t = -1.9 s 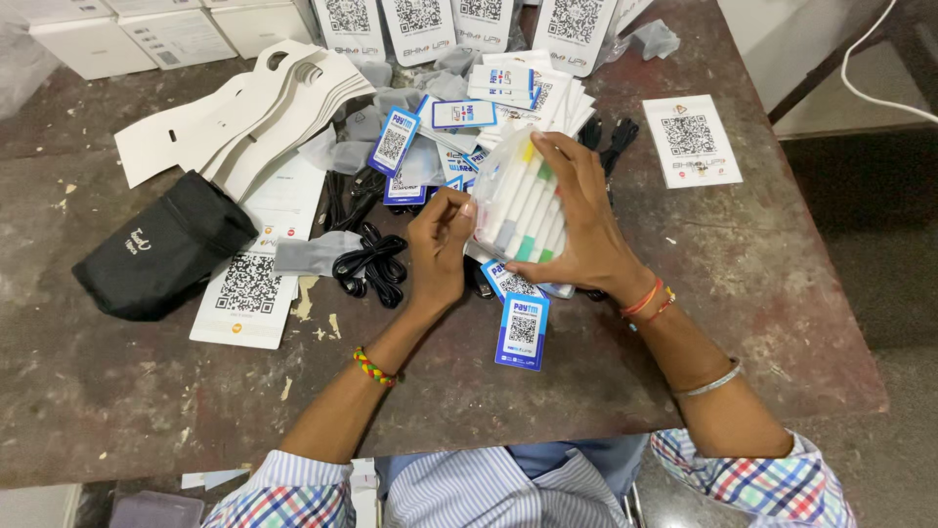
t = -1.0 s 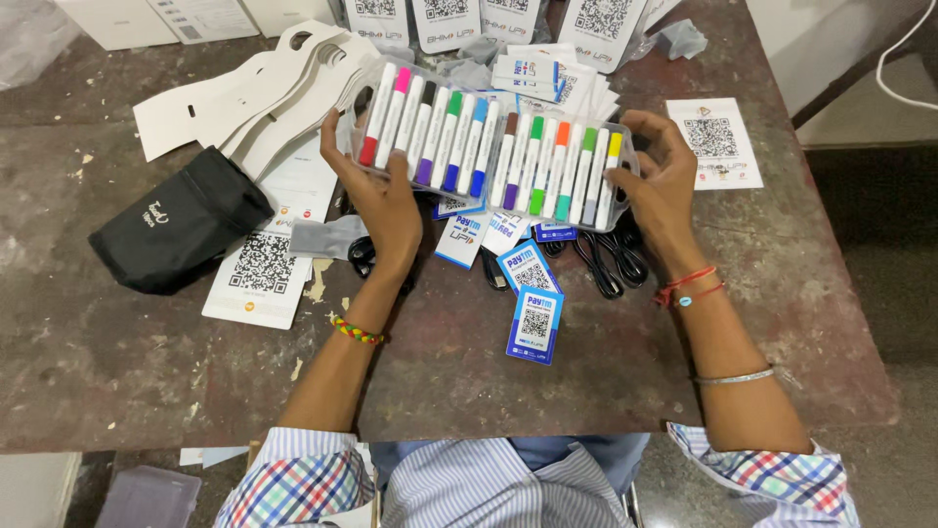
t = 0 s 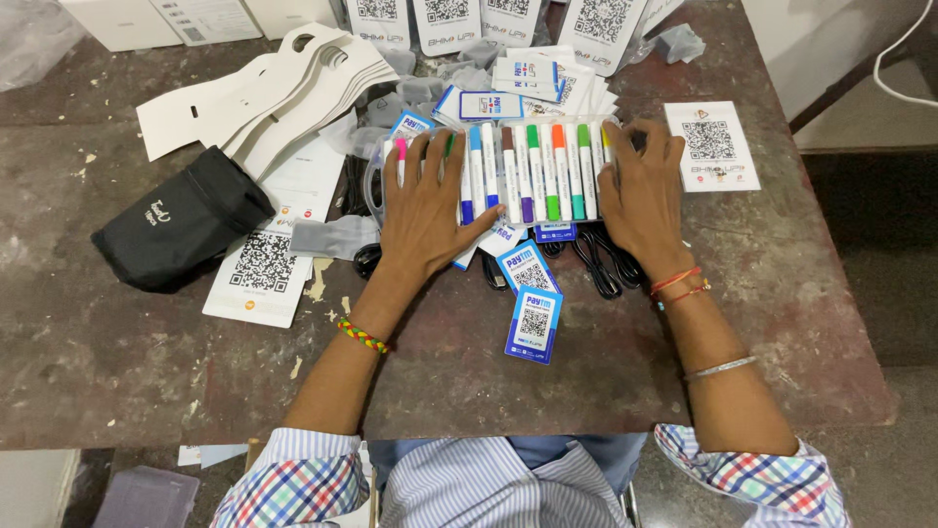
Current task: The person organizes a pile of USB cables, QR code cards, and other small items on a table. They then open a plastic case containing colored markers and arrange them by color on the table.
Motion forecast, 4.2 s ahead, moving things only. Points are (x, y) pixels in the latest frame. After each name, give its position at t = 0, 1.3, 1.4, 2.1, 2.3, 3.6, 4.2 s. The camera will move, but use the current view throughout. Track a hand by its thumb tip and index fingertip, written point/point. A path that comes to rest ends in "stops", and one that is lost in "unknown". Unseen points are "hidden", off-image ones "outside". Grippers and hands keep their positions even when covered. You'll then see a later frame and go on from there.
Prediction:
yellow-capped marker: (607, 154) (641, 173) (656, 155) (534, 60) (538, 43) stops
gray-capped marker: (598, 170) (598, 170) (598, 170) (598, 170) (602, 169) (488, 39) (488, 39)
olive-green-capped marker: (588, 172) (588, 172) (588, 172) (588, 172) (588, 172) (593, 164) (523, 104)
right hand: (608, 171)/(607, 124) (638, 144)/(657, 126) (663, 116)/(688, 111) (608, 166)/(603, 136) (602, 167)/(608, 143) (590, 145)/(606, 101) (575, 169)/(583, 135)

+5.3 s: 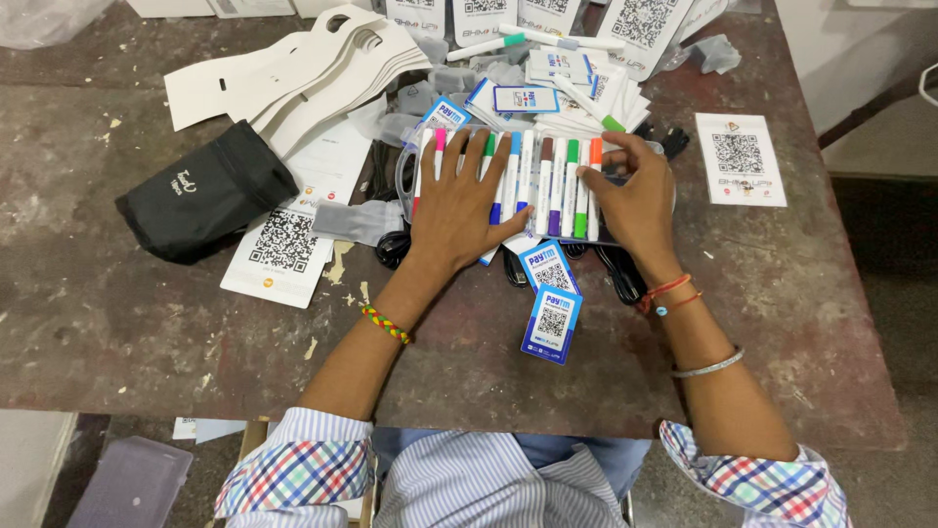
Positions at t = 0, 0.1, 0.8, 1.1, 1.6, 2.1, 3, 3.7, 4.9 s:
orange-capped marker: (594, 188) (592, 189) (588, 191) (556, 89) (484, 57) stops
lime-green-capped marker: (582, 191) (582, 191) (578, 199) (564, 71) hidden hidden hidden hidden hidden
green-capped marker: (570, 188) (570, 188) (570, 188) (570, 188) (570, 188) (570, 188) (546, 164) (567, 117) (520, 75)
dark-purple-capped marker: (557, 188) (557, 188) (557, 188) (557, 188) (557, 188) hidden hidden (541, 77) (543, 54)
brown-capped marker: (544, 186) (544, 186) (544, 186) (544, 186) (544, 186) (544, 186) hidden (521, 50) (514, 56)
right hand: (584, 176)/(602, 144) (581, 173)/(596, 149) (576, 175)/(578, 158) (614, 113)/(669, 54) (632, 230)/(627, 190) (538, 155)/(557, 135) (530, 156)/(536, 129) (619, 31)/outside (538, 247)/(545, 180)

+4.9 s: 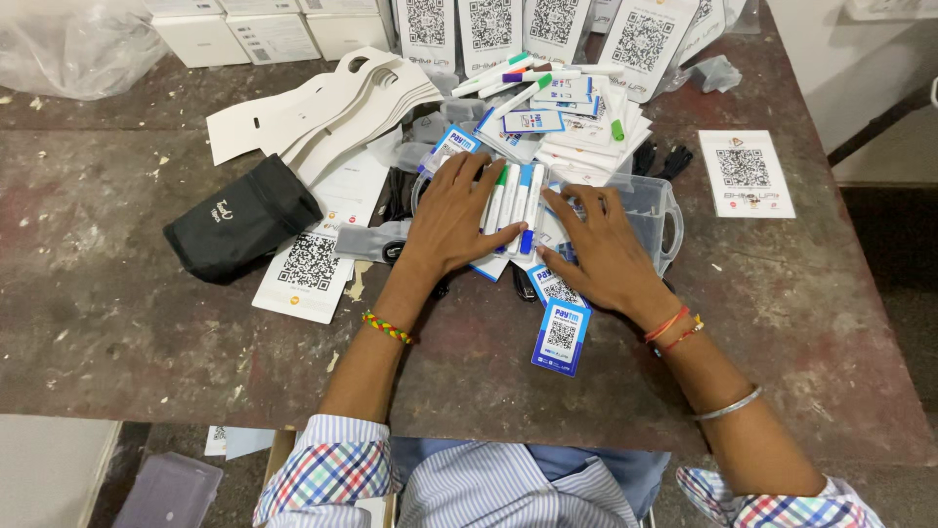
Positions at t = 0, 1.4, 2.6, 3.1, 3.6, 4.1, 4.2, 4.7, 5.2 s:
clear plastic marker case: (542, 214) (540, 218) (540, 218) (540, 218) (564, 209) (572, 206) stops
green-capped marker: (495, 202) (483, 204) (463, 340) stops
violet-capped marker: hidden (474, 236) (477, 250) (487, 266) (496, 276) (516, 281) (507, 322) stops
black-capped marker: hidden hidden (465, 260) (470, 272) (480, 267) (482, 301) (482, 312) stops
pink-capped marker: (447, 180) (447, 180) (447, 180) (447, 180) (447, 180) (447, 180) (489, 183) (483, 181) (494, 174)
red-capped marker: (430, 194) (430, 194) (430, 194) (430, 194) (430, 194) (430, 194) (478, 166) (472, 169) (480, 169)
left hand: (523, 228)/(498, 163) (490, 191)/(476, 162) (495, 195)/(468, 208) (501, 217)/(474, 224) (498, 219)/(467, 230) (524, 218)/(504, 226) (504, 193)/(490, 189) (473, 203)/(454, 183) (465, 211)/(463, 183)
right hand: (544, 255)/(548, 192) (538, 257)/(544, 193) (540, 250)/(543, 194) (547, 242)/(545, 194) (574, 224)/(575, 182) (581, 222)/(583, 180) stops

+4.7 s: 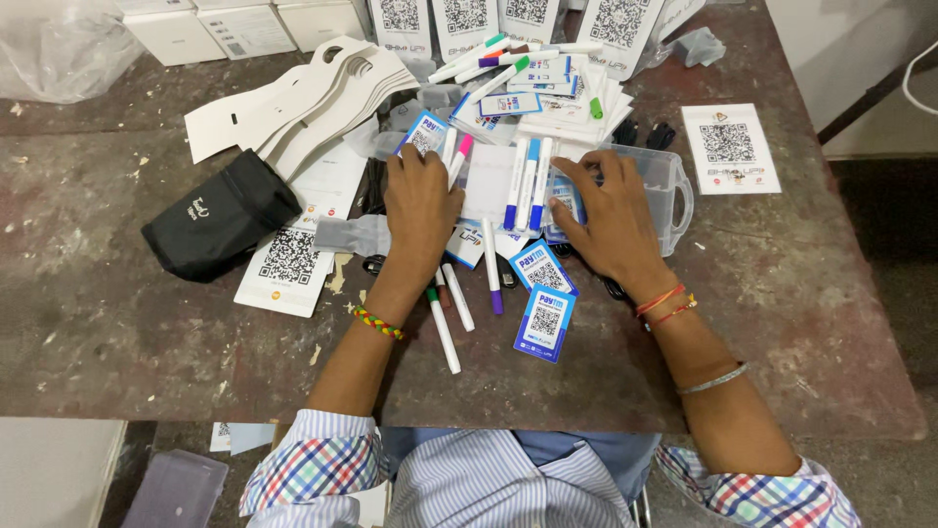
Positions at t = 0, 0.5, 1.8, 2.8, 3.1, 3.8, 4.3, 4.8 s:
clear plastic marker case: (545, 189) (545, 189) (542, 193) (543, 191) (539, 181) (539, 181) (528, 192) (518, 185)
blue-capped marker: (541, 185) (541, 185) (536, 174) (471, 271) (479, 249) stops
light-blue-capped marker: (528, 185) (528, 185) (521, 172) (454, 281) (453, 282) (462, 287) stops
blue-capped marker: (516, 185) (516, 185) hidden (463, 292) (479, 298) stops
pink-capped marker: (456, 167) (460, 160) (472, 321) stops
red-capped marker: (447, 155) (451, 156) (454, 268) stops
left hand: (450, 191)/(429, 170) (439, 199)/(435, 170) (547, 206)/(512, 205) (440, 301)/(451, 260) (458, 309)/(459, 264) (471, 310)/(457, 247) (458, 258)/(451, 206) (523, 222)/(522, 175)
right hand: (556, 205)/(560, 161) (555, 206)/(559, 161) (560, 206)/(550, 164) (562, 204)/(549, 168) (530, 441)/(489, 422) (662, 370)/(639, 266) (581, 257)/(579, 150) (548, 260)/(549, 226)

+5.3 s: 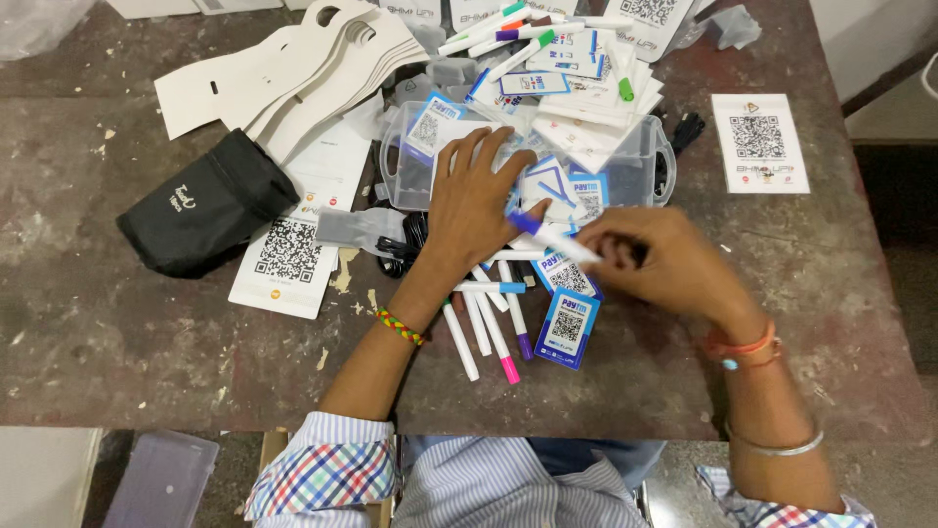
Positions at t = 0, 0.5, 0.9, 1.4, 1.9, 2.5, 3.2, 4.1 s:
clear plastic marker case: (528, 164) (516, 164) (510, 168) (513, 169) (510, 166) (507, 169) (506, 172) (511, 167)
blue-capped marker: (554, 238) (675, 131) (699, 121) (707, 125) (695, 135) (717, 148) (700, 140) (632, 173)
left hand: (546, 205)/(531, 155) (548, 201)/(524, 160) (536, 188)/(511, 155) (551, 198)/(516, 155) stops
right hand: (599, 270)/(592, 248) (674, 164)/(672, 145) (681, 158)/(687, 133) (687, 159)/(720, 112) (690, 164)/(708, 114) (731, 159)/(705, 135) (694, 151)/(691, 131) (629, 184)/(645, 153)

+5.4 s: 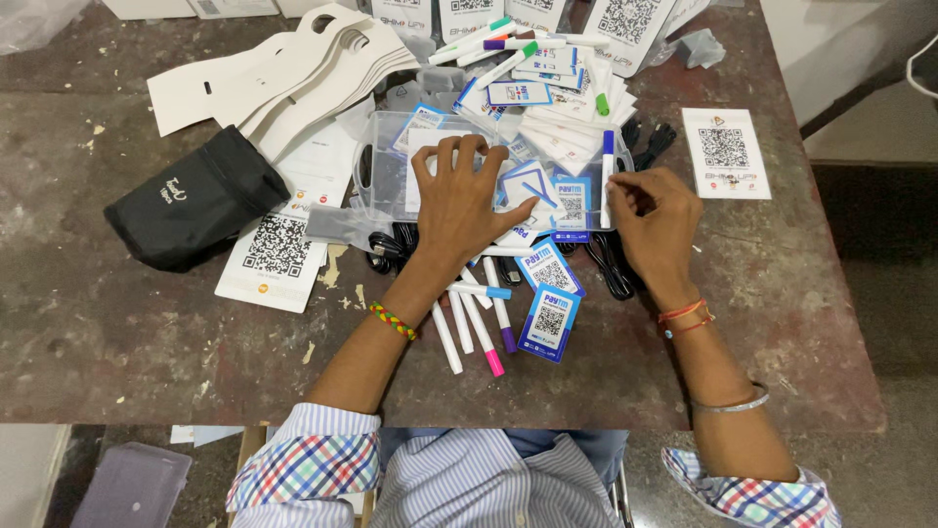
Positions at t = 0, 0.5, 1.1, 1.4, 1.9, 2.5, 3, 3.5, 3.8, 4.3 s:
blue-capped marker: (498, 251) (498, 251) (498, 251) (498, 251) (499, 250) (497, 248) (595, 185) (593, 178) (582, 173) (567, 169)
left hand: (531, 204)/(501, 156) (531, 203)/(500, 155) (529, 203)/(498, 155) (530, 201)/(497, 154) (531, 197)/(496, 152) (529, 197)/(495, 149) (532, 197)/(502, 157) (532, 194)/(525, 176) (526, 184)/(517, 161) (527, 187)/(514, 130)
right hand: (614, 189)/(617, 178) (613, 192)/(614, 173) (603, 200)/(607, 165) (601, 193)/(606, 161) (533, 265)/(532, 244) (532, 262)/(528, 240) (640, 179)/(644, 171) (645, 180)/(641, 177) (629, 188)/(630, 181) (609, 199)/(600, 208)

